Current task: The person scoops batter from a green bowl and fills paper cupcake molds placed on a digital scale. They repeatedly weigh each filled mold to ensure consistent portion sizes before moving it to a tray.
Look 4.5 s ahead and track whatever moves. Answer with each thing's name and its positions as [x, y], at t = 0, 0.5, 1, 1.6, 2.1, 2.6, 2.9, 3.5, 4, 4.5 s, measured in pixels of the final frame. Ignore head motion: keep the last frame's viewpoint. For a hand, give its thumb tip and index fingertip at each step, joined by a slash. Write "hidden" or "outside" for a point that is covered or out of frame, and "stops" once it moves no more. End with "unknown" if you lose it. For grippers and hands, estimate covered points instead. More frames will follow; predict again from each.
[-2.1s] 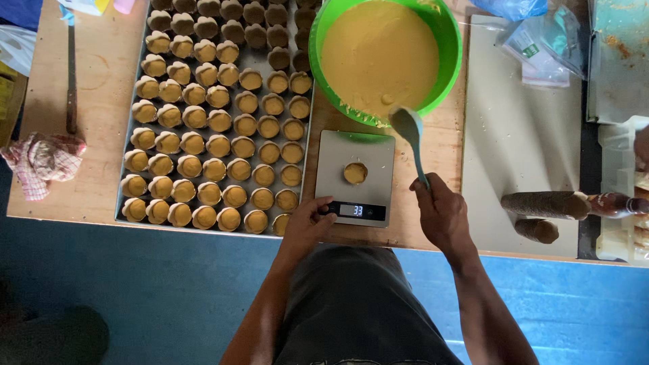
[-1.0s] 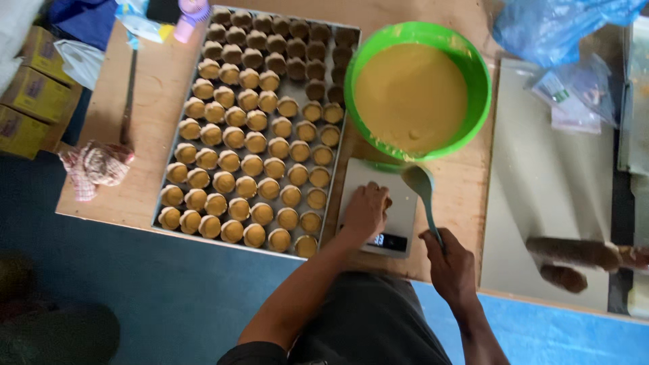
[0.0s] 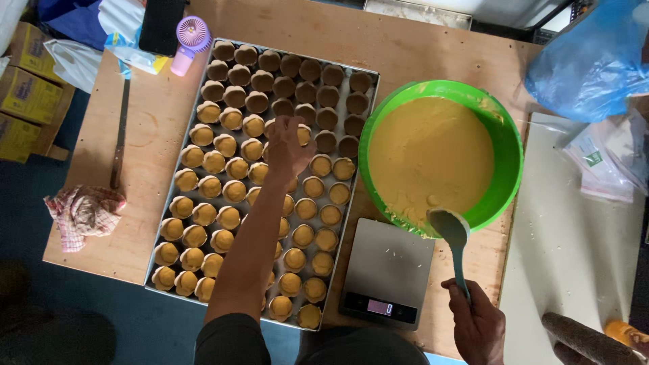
light blue spoon: [454, 241] [471, 224] [461, 198] [435, 222] [438, 233] [438, 240] [445, 287] [431, 317] stops
brown paper cupcake mold: [326, 142] [326, 142] [347, 199] [394, 275] stops
left hand: [313, 141]/[304, 124] [322, 136]/[315, 132] [347, 197]/[341, 202] [392, 270]/[387, 266] [379, 276]/[370, 268] [352, 287]/[350, 286] [334, 305]/[328, 300] [342, 322]/[336, 316] [342, 328]/[338, 322] [344, 329]/[340, 324]
right hand: [458, 289]/[444, 287] [474, 273]/[460, 271] [486, 234]/[481, 225] [463, 247]/[463, 249] [468, 255]/[460, 251] [468, 267]/[465, 267] [477, 329]/[467, 318] [454, 361]/[448, 348] [454, 360]/[448, 348] [450, 357]/[443, 345]

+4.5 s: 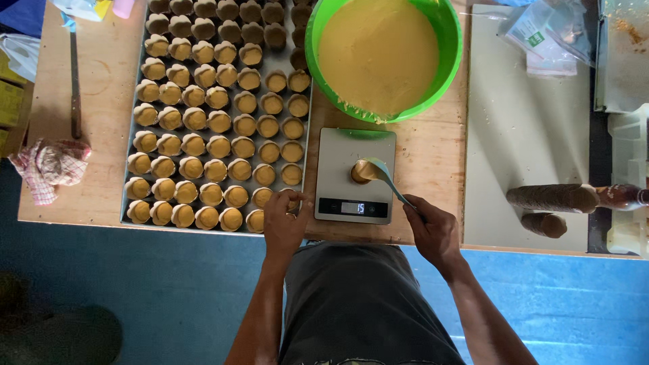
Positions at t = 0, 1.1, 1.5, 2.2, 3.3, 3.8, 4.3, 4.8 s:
light blue spoon: [384, 174] [385, 174] [391, 171] [394, 170] [415, 118] [414, 81] [415, 70] [411, 58]
brown paper cupcake mold: [361, 173] [361, 173] [361, 173] [361, 173] [361, 173] [339, 150] [269, 42] hidden
left hand: [309, 205]/[305, 200] [309, 203]/[304, 200] [309, 205]/[304, 201] [313, 207]/[304, 201] [355, 194]/[350, 157] [337, 157]/[336, 122] [277, 39]/[261, 7] [288, 43]/[283, 40]
right hand: [409, 208]/[402, 200] [406, 200]/[400, 198] [415, 201]/[405, 197] [417, 202]/[406, 195] [437, 160]/[425, 152] [430, 119]/[420, 116] [430, 106]/[419, 104] [426, 93]/[415, 90]

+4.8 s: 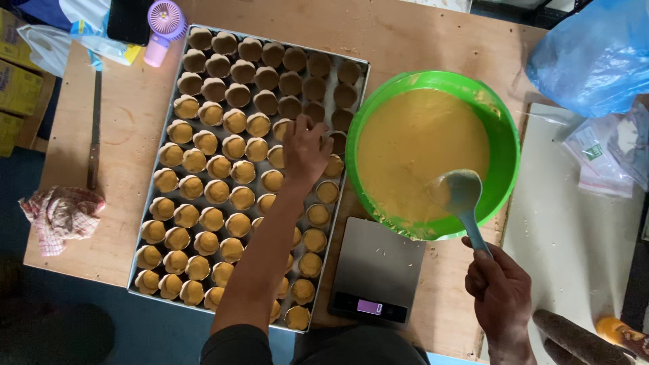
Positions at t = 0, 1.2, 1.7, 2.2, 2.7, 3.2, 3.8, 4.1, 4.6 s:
light blue spoon: [464, 203] [415, 229] [429, 306] [421, 330] [423, 338] [425, 337] [423, 335] [422, 336] [420, 320]
brown paper cupcake mold: [338, 143] [392, 290] [389, 297] stops
left hand: [327, 138]/[323, 134] [383, 296]/[374, 281] [320, 330]/[311, 320] [332, 343]/[326, 334] [331, 352]/[325, 344] stops
right hand: [477, 253]/[464, 240] [440, 259]/[436, 246] [456, 356]/[448, 336] outside/[438, 361] outside outside outside outside [437, 358]/[431, 346]

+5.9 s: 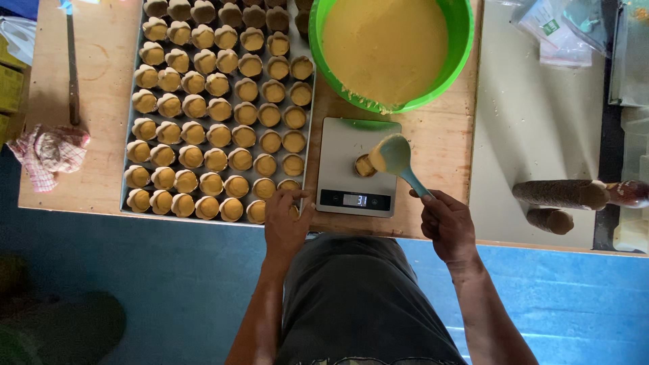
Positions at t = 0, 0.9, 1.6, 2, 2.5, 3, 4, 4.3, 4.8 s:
light blue spoon: [401, 164] [419, 145] [422, 68] [420, 42] [414, 40] [396, 60] [375, 76] [382, 113] [381, 160]
brown paper cupcake mold: [365, 165] [365, 165] [293, 77] [301, 35] [304, 44] stops
brown paper cupcake mold: [303, 22] [303, 22] [303, 22] [303, 22] [303, 22] [279, 25] [357, 161] stops
left hand: [311, 204]/[307, 196] [366, 186]/[364, 150] [294, 65]/[289, 65] [300, 39]/[304, 18] [291, 8]/outside [266, 20]/[257, 15] [311, 170]/[302, 168] [289, 179]/[283, 171] [303, 180]/[295, 175]
right hand: [424, 199]/[414, 191] [444, 187]/[428, 178] [443, 105]/[428, 107] [438, 80]/[426, 78] [431, 72]/[420, 74] [419, 85]/[419, 87] [398, 95]/[396, 94] [417, 142]/[407, 139] [409, 194]/[407, 184]

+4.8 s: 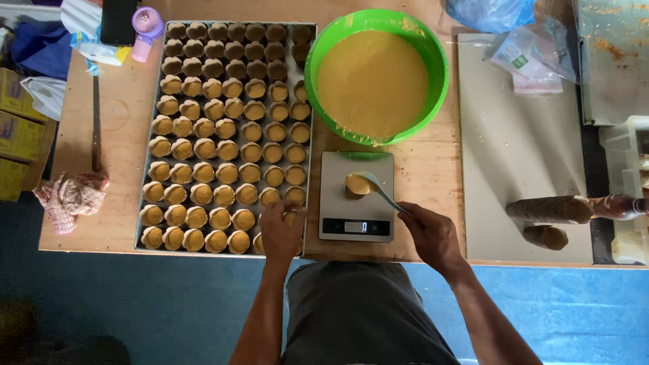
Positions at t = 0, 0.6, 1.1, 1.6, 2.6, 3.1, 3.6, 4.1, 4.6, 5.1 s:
light blue spoon: [374, 188] [377, 190] [377, 190] [376, 190] [379, 187] [382, 184] [383, 183] [384, 173] [380, 117] [367, 137]
right hand: [402, 217]/[399, 207] [402, 215]/[397, 207] [400, 215]/[397, 207] [399, 215]/[396, 207] [402, 210]/[397, 208] [408, 210]/[400, 207] [412, 210]/[402, 206] [412, 200]/[402, 197] [390, 159]/[390, 153] [386, 172]/[388, 170]

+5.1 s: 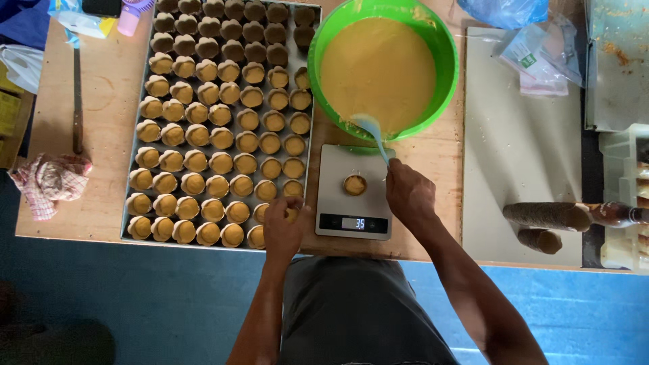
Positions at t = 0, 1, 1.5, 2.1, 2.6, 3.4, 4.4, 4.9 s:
light blue spoon: [373, 134] [376, 188] [368, 196] [365, 196] [391, 122] [394, 130] [426, 124] [424, 119]
left hand: [308, 207]/[301, 203] [340, 215]/[333, 199] [359, 216]/[347, 195] [357, 217]/[347, 196] [339, 225]/[336, 209] [345, 210]/[335, 190] [393, 152]/[377, 107] [394, 170]/[371, 137]
right hand: [391, 171]/[392, 169] [397, 222]/[396, 221] [384, 230]/[386, 229] [383, 225]/[382, 228] [406, 182]/[406, 175] [404, 174]/[411, 179] [438, 167]/[433, 171] [438, 161]/[435, 165]

